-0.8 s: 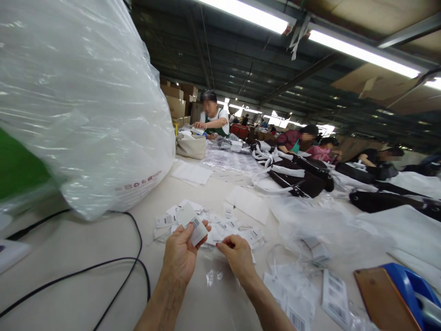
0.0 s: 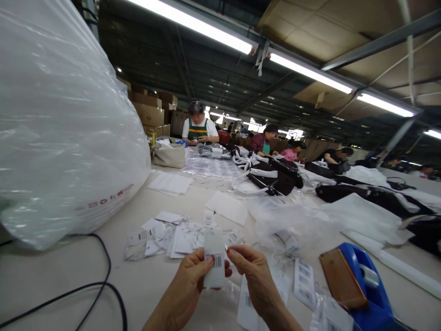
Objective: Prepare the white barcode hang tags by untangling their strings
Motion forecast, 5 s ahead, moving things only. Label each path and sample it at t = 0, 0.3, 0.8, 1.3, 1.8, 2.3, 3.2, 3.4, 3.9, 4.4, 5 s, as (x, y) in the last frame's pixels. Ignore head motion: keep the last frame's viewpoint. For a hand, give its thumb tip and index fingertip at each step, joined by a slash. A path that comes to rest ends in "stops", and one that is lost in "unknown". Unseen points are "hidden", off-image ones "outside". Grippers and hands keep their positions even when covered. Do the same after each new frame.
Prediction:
white barcode hang tag with string: (214, 258) (217, 261) (219, 265) (220, 266) (221, 266) (223, 268) (226, 271) (229, 277) (230, 276) (228, 268) outside
small clear plastic sleeve: (228, 267) (232, 267) (235, 269) (236, 271) (238, 273) (239, 274) (243, 278) (245, 283) (251, 283) (283, 327) outside
left hand: (218, 254)/(223, 251) (222, 259)/(227, 256) (224, 261)/(230, 257) (226, 262)/(232, 259) (225, 262)/(231, 262) (228, 264)/(234, 264) (231, 270)/(237, 270) (234, 272)/(242, 271) (234, 273)/(241, 271) (232, 274)/(230, 263) outside
right hand: (229, 252)/(227, 253) (231, 256)/(236, 266) (235, 256)/(234, 265) (240, 257)/(237, 270) (244, 268)/(243, 264) (246, 269)/(245, 270) (249, 276)/(246, 283) (247, 284)/(252, 289) (250, 288)/(246, 285) outside/(276, 328) outside

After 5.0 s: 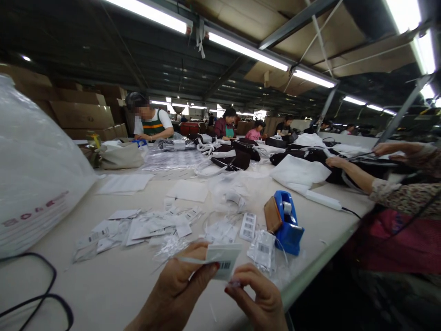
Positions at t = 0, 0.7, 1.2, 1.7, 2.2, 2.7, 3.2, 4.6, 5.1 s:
white barcode hang tag with string: (222, 260) (235, 265) (240, 264) (240, 268) (248, 271) (249, 272) (246, 274) (227, 279) (224, 310)
small clear plastic sleeve: (234, 285) (237, 292) (237, 292) (233, 307) (237, 313) (238, 314) (237, 317) (235, 322) outside
left hand: (220, 263)/(230, 279) (232, 264)/(233, 290) (236, 266)/(237, 295) (237, 269)/(241, 289) (245, 274)/(250, 289) (248, 273)/(248, 287) (246, 274)/(250, 283) (236, 294)/(236, 302) outside/(239, 303)
right hand: (229, 287)/(228, 289) (231, 298)/(230, 297) (234, 298)/(231, 305) (235, 306)/(230, 315) (238, 307)/(232, 318) (237, 304)/(231, 306) (237, 308)/(232, 306) (236, 311)/(234, 325) outside

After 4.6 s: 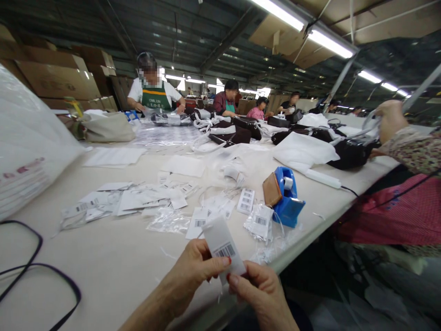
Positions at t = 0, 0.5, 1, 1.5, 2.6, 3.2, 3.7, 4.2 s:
white barcode hang tag with string: (223, 247) (219, 275) (216, 277) (220, 272) (224, 291) (224, 297) (223, 294) (226, 299)
small clear plastic sleeve: (230, 285) (230, 315) (234, 330) (245, 325) outside outside outside outside
left hand: (232, 261)/(232, 268) (223, 297)/(235, 269) (223, 295)/(233, 271) (226, 287)/(235, 264) (232, 310)/(243, 287) (231, 318)/(245, 297) (228, 313)/(242, 292) (235, 318)/(248, 302)
right hand: (232, 276)/(229, 287) (234, 311)/(219, 313) outside/(232, 319) outside/(240, 320) outside/(251, 328) outside outside/(243, 325) outside/(242, 324)

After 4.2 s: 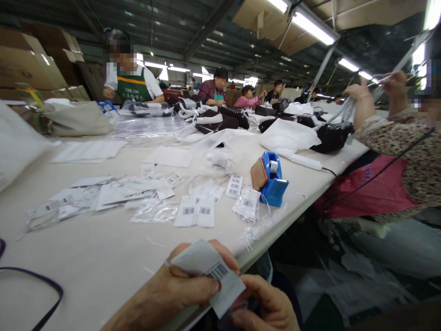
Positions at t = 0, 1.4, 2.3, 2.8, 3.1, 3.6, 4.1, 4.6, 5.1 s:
white barcode hang tag with string: (212, 273) (210, 285) (208, 279) (212, 276) (217, 273) (222, 278) (225, 283) (232, 293) (238, 302)
small clear plastic sleeve: (233, 314) (230, 307) (230, 305) (233, 312) (231, 309) (234, 308) (237, 312) (237, 309) (241, 309)
left hand: (220, 288)/(233, 273) (231, 288)/(249, 280) (221, 285)/(232, 276) (223, 287)/(230, 272) (226, 286)/(230, 266) (219, 255)/(218, 268) (224, 258)/(222, 275) (229, 266)/(230, 271) (228, 269)/(231, 280)
right hand: (233, 320)/(230, 294) (231, 314)/(228, 291) (233, 310)/(230, 288) (232, 302)/(228, 287) (231, 295)/(229, 285) (232, 292)/(230, 284) (232, 293)/(228, 284) (232, 287)/(229, 280) (232, 280)/(232, 276)

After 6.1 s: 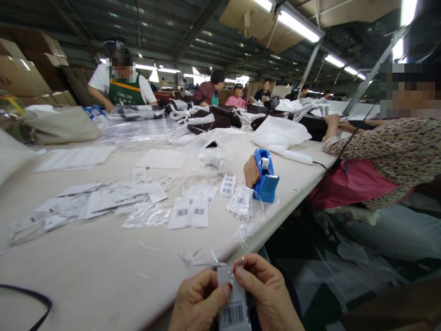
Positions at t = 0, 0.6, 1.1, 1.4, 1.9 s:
white barcode hang tag with string: (232, 302) (229, 306) (227, 307) (228, 307) (223, 306)
small clear plastic sleeve: (234, 304) (230, 309) (227, 310) (228, 310) (224, 309)
left hand: (233, 284)/(228, 296) (239, 288)/(242, 287) (237, 305)/(242, 307) (235, 313)/(239, 315) (233, 297)/(229, 304)
right hand: (236, 270)/(237, 268) (236, 277)/(239, 276) (249, 299)/(233, 292) (249, 307)/(234, 293) (248, 320)/(227, 297)

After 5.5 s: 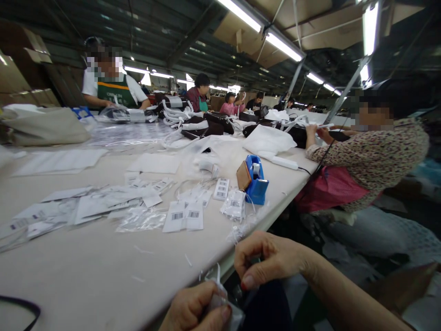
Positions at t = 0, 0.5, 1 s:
small clear plastic sleeve: hidden (232, 316) (229, 325)
right hand: (246, 292)/(246, 287) (243, 317)/(241, 306) outside/(240, 314)

